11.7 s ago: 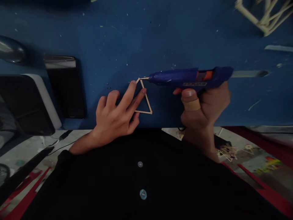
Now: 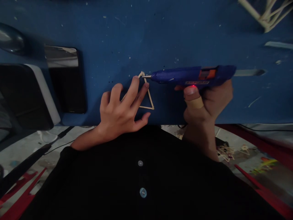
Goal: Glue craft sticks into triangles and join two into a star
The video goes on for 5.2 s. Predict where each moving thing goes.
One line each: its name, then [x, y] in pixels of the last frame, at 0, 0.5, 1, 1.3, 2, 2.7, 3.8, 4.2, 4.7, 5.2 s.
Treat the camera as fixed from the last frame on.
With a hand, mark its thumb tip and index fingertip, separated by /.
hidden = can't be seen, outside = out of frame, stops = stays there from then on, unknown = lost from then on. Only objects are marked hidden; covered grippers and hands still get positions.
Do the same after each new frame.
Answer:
right hand: [186, 92]/[183, 79] [183, 91]/[178, 81] [183, 90]/[179, 79] [182, 91]/[179, 80] [187, 88]/[183, 79] [185, 87]/[182, 77] [183, 91]/[182, 75] [183, 91]/[185, 73] [187, 93]/[187, 73] [186, 93]/[186, 75]

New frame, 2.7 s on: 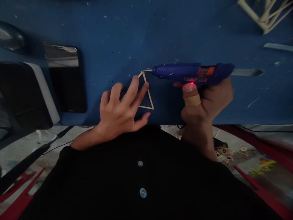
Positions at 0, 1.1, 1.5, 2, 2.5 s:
blue hot glue gun: [192, 72] [188, 78] [189, 77] [194, 76] [192, 77]
right hand: [185, 87]/[182, 76] [183, 91]/[182, 75] [184, 91]/[185, 73] [187, 92]/[187, 73] [186, 92]/[186, 75]

